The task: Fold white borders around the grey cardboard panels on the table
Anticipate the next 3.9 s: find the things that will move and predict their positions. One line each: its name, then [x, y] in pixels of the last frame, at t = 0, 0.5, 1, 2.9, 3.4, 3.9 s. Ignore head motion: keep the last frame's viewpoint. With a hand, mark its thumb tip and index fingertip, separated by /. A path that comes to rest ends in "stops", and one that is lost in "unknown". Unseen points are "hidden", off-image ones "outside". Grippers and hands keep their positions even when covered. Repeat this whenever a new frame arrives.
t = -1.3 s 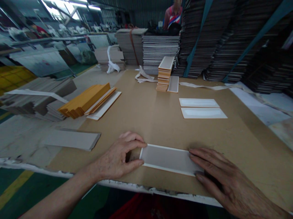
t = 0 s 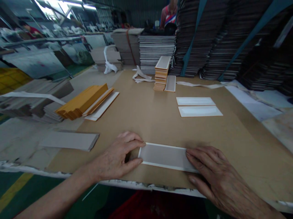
grey panel with white border: [167, 157] [169, 157] [171, 157] [169, 82] [169, 78] [170, 83]
left hand: [141, 158]/[147, 147] [143, 159]/[152, 156] [141, 157]/[153, 153] unknown
right hand: [192, 174]/[186, 157] [191, 172]/[186, 158] [205, 167]/[195, 151] [174, 84]/[176, 81] [165, 91]/[166, 87] [214, 99]/[215, 97]

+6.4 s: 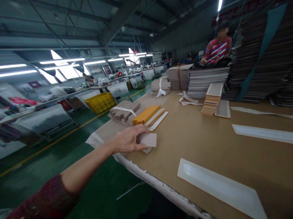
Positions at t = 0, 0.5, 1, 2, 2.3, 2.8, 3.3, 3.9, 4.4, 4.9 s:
white backing strip: [219, 187] [219, 187] [213, 185] [215, 193] [215, 194] [210, 190] [208, 189] [208, 189] [206, 188] [212, 192]
grey cardboard panel: [147, 140] [210, 193] [238, 181] [215, 184] [215, 184] [210, 180] [210, 180] [209, 179] [207, 179] [214, 183]
left hand: [148, 149]/[151, 136] [214, 213]/[225, 195] [184, 182]/[184, 153] [184, 176]/[187, 162] [184, 176]/[187, 163] [183, 174]/[186, 162] [182, 172]/[186, 163] [181, 172]/[185, 163] [182, 173]/[186, 162] [203, 206]/[208, 183]

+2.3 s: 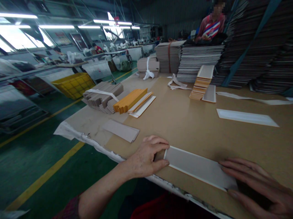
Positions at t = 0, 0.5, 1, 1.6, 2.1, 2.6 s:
white backing strip: [197, 175] [193, 173] [191, 172] [191, 171] [189, 171] [194, 174]
grey cardboard panel: [198, 168] [195, 165] [194, 164] [193, 164] [192, 164] [198, 166]
left hand: [169, 164]/[173, 150] [168, 161]/[172, 150] [168, 160]/[172, 150] [167, 160]/[172, 150] [168, 160]/[172, 149] [186, 189]/[192, 168]
right hand: [233, 189]/[224, 171] [230, 186]/[221, 168] [232, 188]/[219, 168] [232, 189]/[218, 168] [226, 195]/[218, 168] [221, 197]/[210, 174]

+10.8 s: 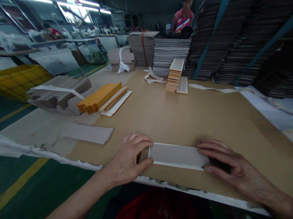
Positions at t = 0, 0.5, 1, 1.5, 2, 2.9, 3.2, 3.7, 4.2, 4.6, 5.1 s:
grey cardboard panel: [177, 156] [177, 155] [176, 155] [178, 156] [182, 156] [178, 156] [177, 157] [178, 158] [179, 157] [179, 157] [157, 151]
left hand: [152, 159]/[155, 147] [150, 158]/[155, 147] [150, 158]/[155, 147] [155, 166]/[163, 153] [163, 173]/[169, 159] [152, 167]/[154, 144] stops
right hand: [206, 167]/[198, 153] [208, 168]/[197, 154] [208, 167]/[197, 155] [203, 170]/[198, 157] [225, 161]/[210, 145] [166, 159]/[159, 149] [167, 158]/[159, 149] [165, 157]/[159, 151] [169, 160]/[159, 155] [168, 158]/[158, 153] [166, 156]/[158, 137]

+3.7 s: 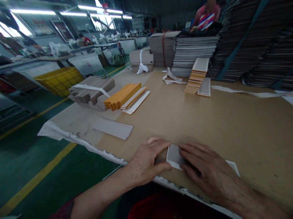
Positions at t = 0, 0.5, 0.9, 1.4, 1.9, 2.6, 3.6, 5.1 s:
grey cardboard panel: [200, 164] [201, 164] [201, 164] [175, 154] [176, 153] [177, 152] [180, 156] [180, 160]
left hand: [171, 167]/[173, 145] [171, 169]/[171, 144] [173, 168]/[172, 144] [172, 169]/[172, 145] [173, 169]/[172, 144] [171, 160]/[171, 140] [174, 157]/[176, 142] [174, 157]/[175, 141]
right hand: [185, 161]/[178, 154] [188, 165]/[177, 158] [187, 163]/[176, 156] [185, 160]/[178, 139] [186, 158]/[179, 137] [186, 157]/[182, 134] [189, 162]/[180, 146] [183, 164]/[175, 154]

